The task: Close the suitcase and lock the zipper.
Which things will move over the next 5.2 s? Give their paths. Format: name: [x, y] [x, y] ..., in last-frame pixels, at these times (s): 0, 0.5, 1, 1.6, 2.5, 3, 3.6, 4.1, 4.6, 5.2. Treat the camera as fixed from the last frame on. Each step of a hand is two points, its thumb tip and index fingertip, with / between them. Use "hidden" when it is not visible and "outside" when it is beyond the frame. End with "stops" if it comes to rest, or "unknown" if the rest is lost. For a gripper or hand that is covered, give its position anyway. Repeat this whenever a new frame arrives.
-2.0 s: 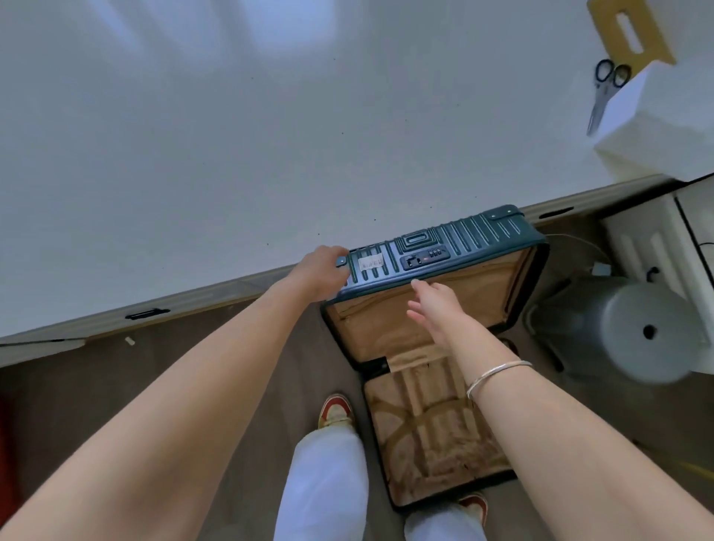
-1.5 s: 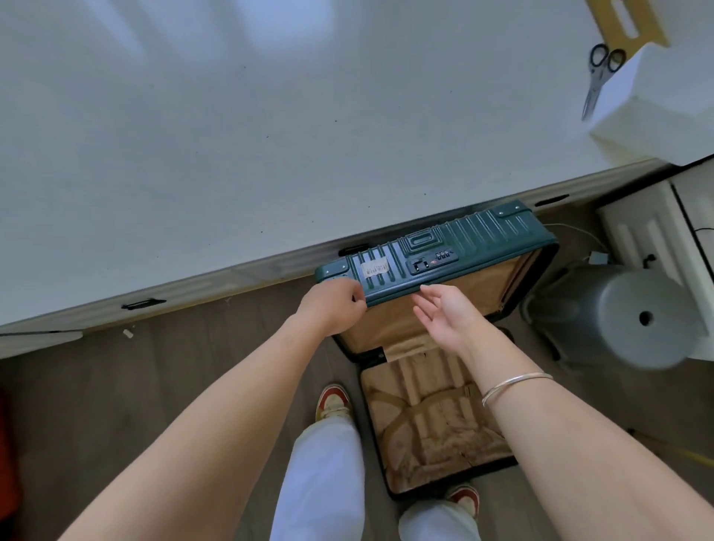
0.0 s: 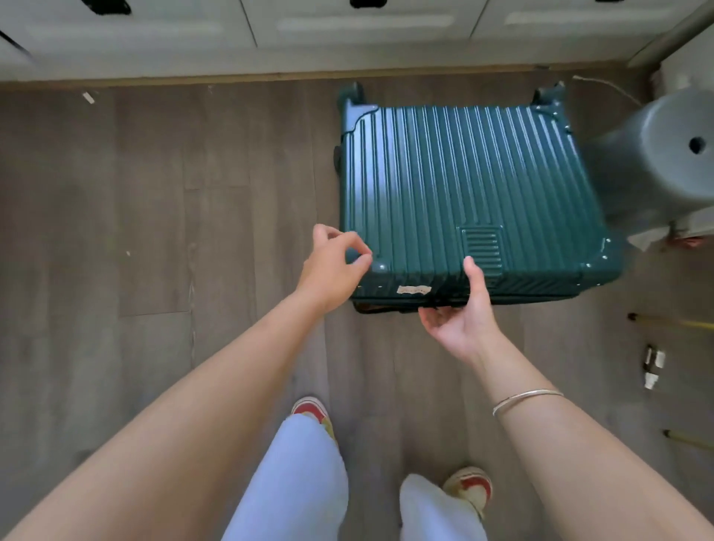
dark green hard-shell suitcase: [469, 203] [453, 230] [450, 252] [457, 257] [491, 275] [489, 274] [490, 270] [475, 262] stops
left hand: [366, 253]/[366, 252] [348, 245]/[348, 247] [347, 247]/[367, 268] [357, 260]/[375, 272] [371, 216]/[383, 201] [392, 216]/[403, 215] [373, 232]/[375, 231] [356, 237]/[354, 236] [357, 249]/[356, 251] [370, 257]/[367, 267]
right hand: [462, 256]/[434, 273] [439, 272]/[423, 278] [447, 281]/[431, 283] [462, 294]/[495, 297] [421, 283]/[431, 230] [428, 289]/[435, 234] [420, 283]/[431, 231] [410, 281]/[413, 229] stops

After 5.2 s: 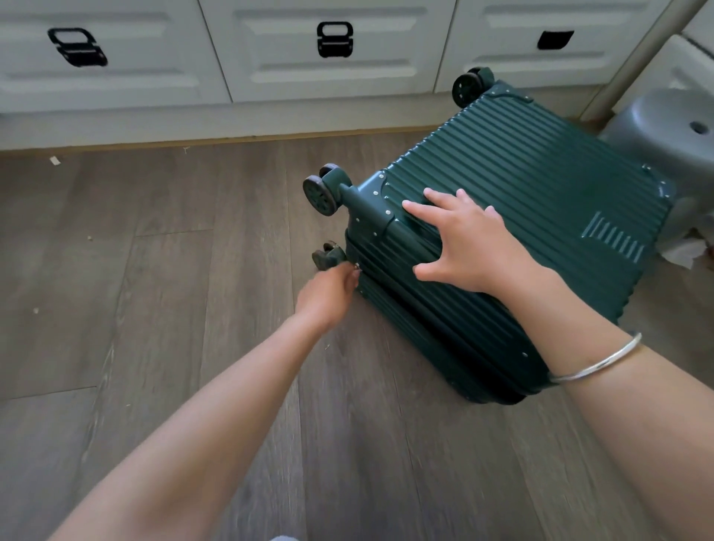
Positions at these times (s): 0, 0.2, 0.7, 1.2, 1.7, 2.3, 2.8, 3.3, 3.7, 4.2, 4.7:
dark green hard-shell suitcase: [502, 240] [504, 245] [497, 247] [426, 208] [386, 187] [383, 199] [384, 197] [336, 212] [257, 250] [227, 285] [201, 286]
left hand: [355, 269]/[353, 285] [391, 312]/[395, 326] [403, 306]/[395, 325] [323, 289]/[323, 303] [321, 322]/[320, 336] [385, 309]/[374, 328] [472, 255]/[453, 265] [454, 216]/[433, 180] [422, 244]/[409, 164] [385, 295]/[397, 207] [350, 315]/[377, 231]
right hand: [417, 268]/[405, 198] [414, 281]/[410, 207] [567, 374]/[518, 282] [414, 322]/[392, 241] [297, 290]/[295, 232] [446, 251]/[468, 191] [510, 214]/[540, 185] [483, 252]/[475, 270] [384, 354]/[371, 354] [409, 267]/[390, 247] [384, 265]/[370, 260]

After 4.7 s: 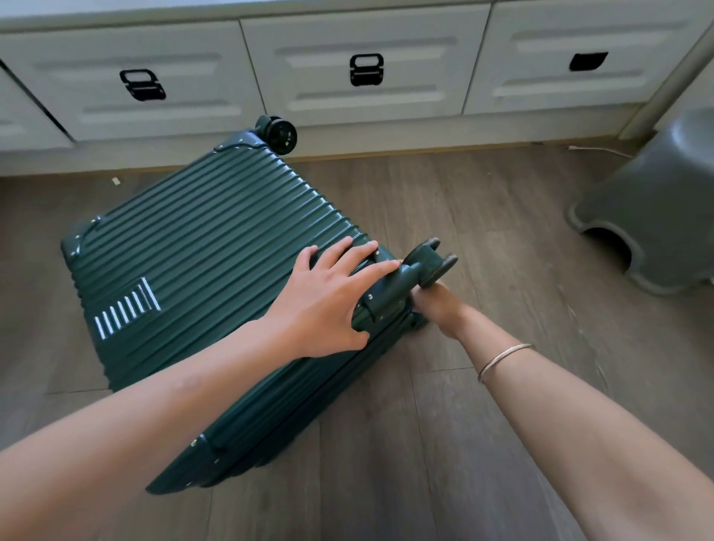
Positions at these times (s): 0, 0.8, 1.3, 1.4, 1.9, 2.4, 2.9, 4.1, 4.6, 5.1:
dark green hard-shell suitcase: [234, 299] [229, 294] [274, 269] [280, 267] [287, 267] [325, 239] [331, 235] [360, 227] [359, 226] [366, 227]
left hand: [370, 332]/[399, 252] [381, 318]/[390, 245] [442, 263]/[421, 208] [451, 255]/[431, 203] [399, 351]/[423, 288] [466, 282]/[480, 234] [426, 362]/[463, 276] [501, 333]/[518, 257] [508, 327]/[522, 252] [513, 326]/[525, 252]
right hand: [407, 284]/[392, 279] [409, 298]/[408, 303] [424, 325]/[421, 334] [427, 326]/[417, 333] [436, 309]/[423, 302] [464, 349]/[451, 341] [479, 354]/[458, 351] [485, 364]/[485, 364] [507, 344]/[506, 354] [456, 350]/[451, 350]

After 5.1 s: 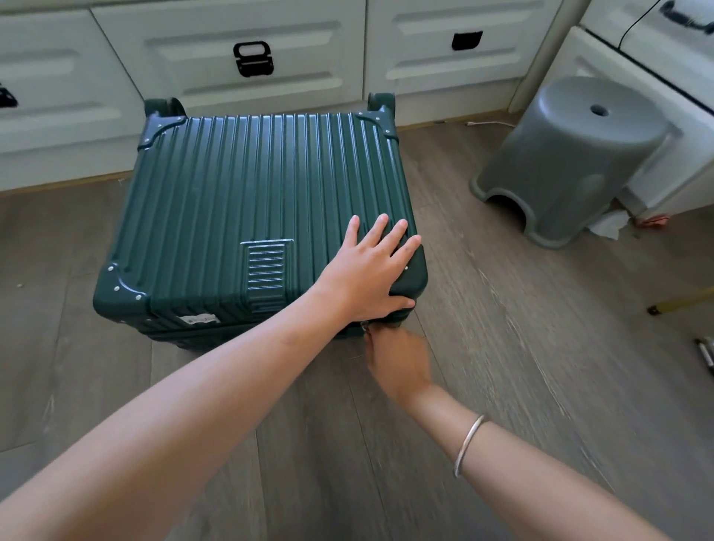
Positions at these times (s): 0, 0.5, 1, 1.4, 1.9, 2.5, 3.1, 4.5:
dark green hard-shell suitcase: [266, 223] [274, 225] [284, 223] [279, 226] [273, 194] [314, 178] [299, 227] [307, 228]
left hand: [415, 299]/[417, 227] [302, 323]/[317, 249] [88, 303]/[89, 285] [166, 337]/[163, 313] [140, 204]/[87, 213] [126, 99]/[45, 132] [233, 108]/[238, 92] [286, 109]/[278, 113]
right hand: [374, 331]/[371, 331] [281, 337]/[288, 335] [358, 326]/[358, 344] [374, 325]/[397, 297] [383, 168]/[419, 178] [443, 56]/[495, 127] [307, 107]/[282, 75] [305, 99]/[306, 103]

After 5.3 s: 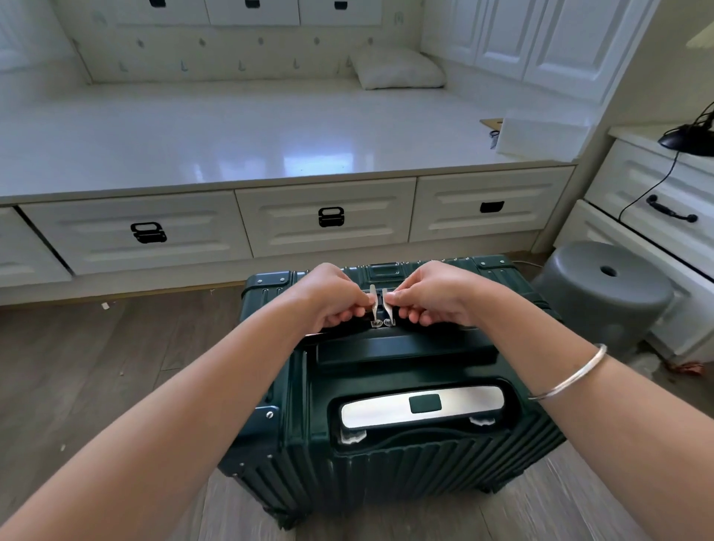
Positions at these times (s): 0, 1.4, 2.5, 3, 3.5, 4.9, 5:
dark green hard-shell suitcase: [390, 379] [392, 378] [393, 377] [393, 380] [392, 380] [409, 352] [421, 363]
left hand: [374, 300]/[370, 304] [379, 280]/[361, 260] [398, 297]/[374, 263] [388, 294]/[370, 264] [387, 295]/[373, 260] [364, 383]/[362, 299] [375, 406]/[371, 310]
right hand: [382, 296]/[387, 308] [380, 301]/[386, 307] [385, 310]/[383, 301] [373, 291]/[377, 285] [368, 300]/[375, 291] [420, 364]/[433, 303] [441, 393]/[451, 319]

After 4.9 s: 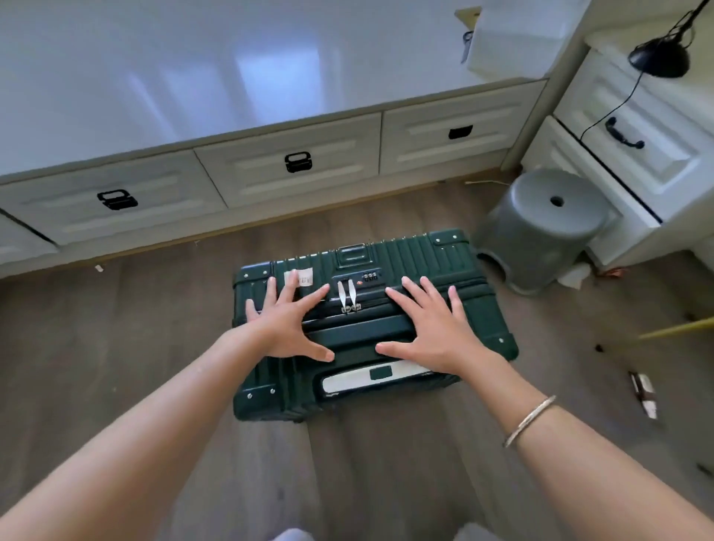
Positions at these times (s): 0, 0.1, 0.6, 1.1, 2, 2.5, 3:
dark green hard-shell suitcase: [368, 323] [377, 331] [529, 450] outside hidden hidden hidden
left hand: [335, 354]/[330, 282] [344, 368]/[337, 291] [464, 482]/[495, 388] outside outside unknown
right hand: [374, 339]/[386, 282] [389, 357]/[399, 296] [537, 513]/[575, 439] outside unknown

